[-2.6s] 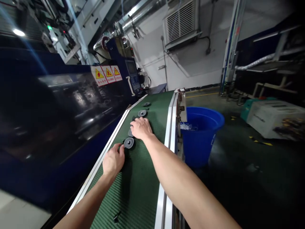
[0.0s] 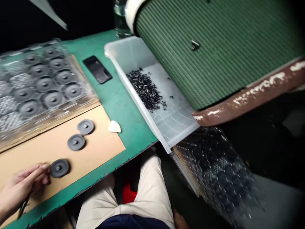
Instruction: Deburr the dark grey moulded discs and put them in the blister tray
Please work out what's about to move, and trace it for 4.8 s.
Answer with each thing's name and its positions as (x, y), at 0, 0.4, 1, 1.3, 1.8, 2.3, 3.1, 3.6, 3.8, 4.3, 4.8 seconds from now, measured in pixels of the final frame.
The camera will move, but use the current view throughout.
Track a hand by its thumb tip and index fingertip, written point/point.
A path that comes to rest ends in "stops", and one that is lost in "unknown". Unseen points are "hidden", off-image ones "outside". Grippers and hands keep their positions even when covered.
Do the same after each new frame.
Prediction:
cream wedge-shaped sponge: (114, 127) (114, 127) (114, 127) (114, 127) (114, 127) (97, 190) outside outside outside outside outside

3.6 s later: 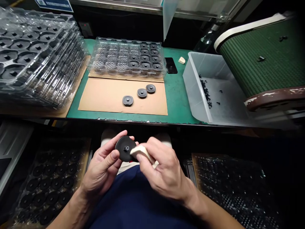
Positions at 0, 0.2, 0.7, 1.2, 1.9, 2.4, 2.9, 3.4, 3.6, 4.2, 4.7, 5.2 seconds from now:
dark grey moulded disc: (126, 148) (126, 149) (123, 153) (124, 158) (118, 146) (113, 141) (116, 149) (114, 156) (113, 154) (105, 147) (110, 153) (113, 152)
cream wedge-shaped sponge: (141, 152) (140, 145) (141, 154) (131, 151) (134, 145) (130, 148) (128, 140) (120, 150) (119, 149) (121, 138) (123, 151) (125, 164)
left hand: (120, 148)/(124, 133) (117, 146)/(122, 133) (116, 142)/(126, 138) (118, 144)/(129, 139) (110, 142)/(118, 133) (107, 142)/(111, 130) (108, 141)/(118, 138) (109, 143)/(120, 143) (105, 143)/(115, 138) (99, 151)/(102, 133) (108, 145)/(111, 137) (120, 150)/(118, 138)
right hand: (142, 153)/(138, 155) (142, 152)/(136, 151) (138, 153)/(135, 157) (134, 153)/(128, 147) (130, 148)/(130, 154) (126, 145)/(131, 155) (121, 147)/(120, 148) (119, 150)/(112, 149) (117, 150)/(114, 150) (114, 141)/(114, 142) (116, 153)/(117, 161) (120, 152)/(124, 164)

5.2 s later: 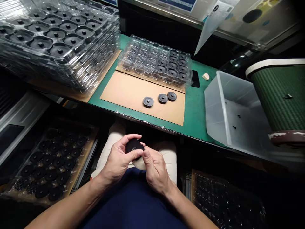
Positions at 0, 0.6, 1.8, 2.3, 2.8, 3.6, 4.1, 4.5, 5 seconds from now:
dark grey moulded disc: (134, 149) (134, 153) (100, 156) (10, 188) (27, 183) hidden hidden hidden hidden
dark grey moulded disc: (148, 102) (148, 102) (148, 102) (148, 102) (148, 102) (150, 101) (139, 150) (129, 147) (135, 149)
cream wedge-shaped sponge: (140, 163) (147, 167) hidden hidden (139, 151) (142, 156) (144, 161) (147, 152) (159, 154)
left hand: (144, 150)/(140, 137) (129, 158)/(134, 139) (99, 151)/(100, 148) (5, 189)/(1, 192) (29, 177)/(25, 180) (158, 100)/(156, 98) (141, 150)/(142, 143) (130, 146)/(133, 138) (141, 153)/(139, 137)

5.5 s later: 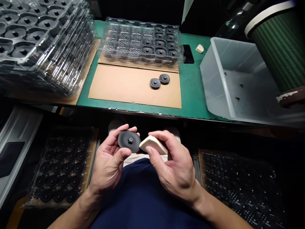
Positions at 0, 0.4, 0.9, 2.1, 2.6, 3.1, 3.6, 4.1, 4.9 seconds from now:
dark grey moulded disc: (130, 141) (130, 141) (130, 143) (135, 157) (132, 159) (131, 162) (130, 155) (128, 137) (130, 161)
cream wedge-shaped sponge: (152, 145) (150, 143) (148, 143) (141, 149) (134, 152) (128, 157) (132, 146) (135, 144) (123, 159)
left hand: (131, 147)/(127, 126) (133, 149)/(127, 127) (129, 148)/(126, 127) (130, 143)/(143, 144) (127, 140)/(140, 148) (127, 142)/(139, 156) (124, 141)/(133, 147) (125, 145)/(120, 125) (124, 142)/(135, 147)
right hand: (150, 148)/(149, 137) (149, 148)/(148, 138) (146, 145)/(147, 143) (147, 150)/(139, 147) (141, 153)/(134, 149) (133, 160)/(125, 153) (137, 146)/(132, 146) (132, 141)/(138, 150) (130, 157)/(122, 154)

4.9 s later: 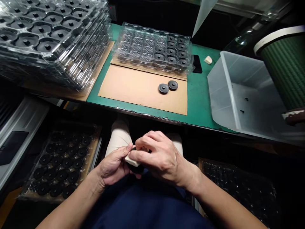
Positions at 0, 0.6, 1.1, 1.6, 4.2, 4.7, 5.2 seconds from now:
dark grey moulded disc: (135, 162) (130, 137) (137, 144) (143, 143) hidden hidden hidden
dark grey moulded disc: (163, 88) (163, 88) (163, 88) (163, 88) (163, 88) (164, 100) (150, 149)
cream wedge-shaped sponge: (133, 159) (143, 145) (154, 130) (151, 158) (177, 107) (185, 109) (163, 160)
left hand: (132, 143)/(142, 148) (132, 148)/(124, 125) (130, 147)/(131, 128) (142, 136)/(143, 130) (147, 53)/(146, 53) (169, 103)/(171, 94) (152, 147)/(149, 134)
right hand: (141, 158)/(132, 154) (142, 144)/(148, 152) (155, 132)/(149, 129) (149, 143)/(151, 155) (181, 109)/(182, 103) (185, 112)/(179, 111) (163, 145)/(158, 153)

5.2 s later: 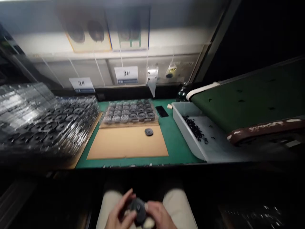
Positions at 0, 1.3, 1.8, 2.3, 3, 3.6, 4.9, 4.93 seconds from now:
dark grey moulded disc: (137, 211) (114, 206) (112, 200) (115, 205) (115, 202) (116, 201) outside outside
cream wedge-shaped sponge: (149, 222) (128, 212) (136, 189) (128, 197) (126, 205) (129, 207) (114, 223) (113, 226)
left hand: (135, 206)/(135, 188) (112, 215)/(109, 189) (108, 209)/(108, 185) (108, 212)/(110, 186) (105, 194)/(114, 183) (108, 194)/(115, 183) (113, 207)/(125, 211) (112, 206)/(124, 206)
right hand: (144, 199)/(145, 213) (129, 209)/(127, 209) (135, 192)/(135, 191) (127, 201)/(124, 202) (126, 205)/(126, 211) (130, 204)/(133, 212) (121, 222)/(113, 220) (120, 220)/(115, 218)

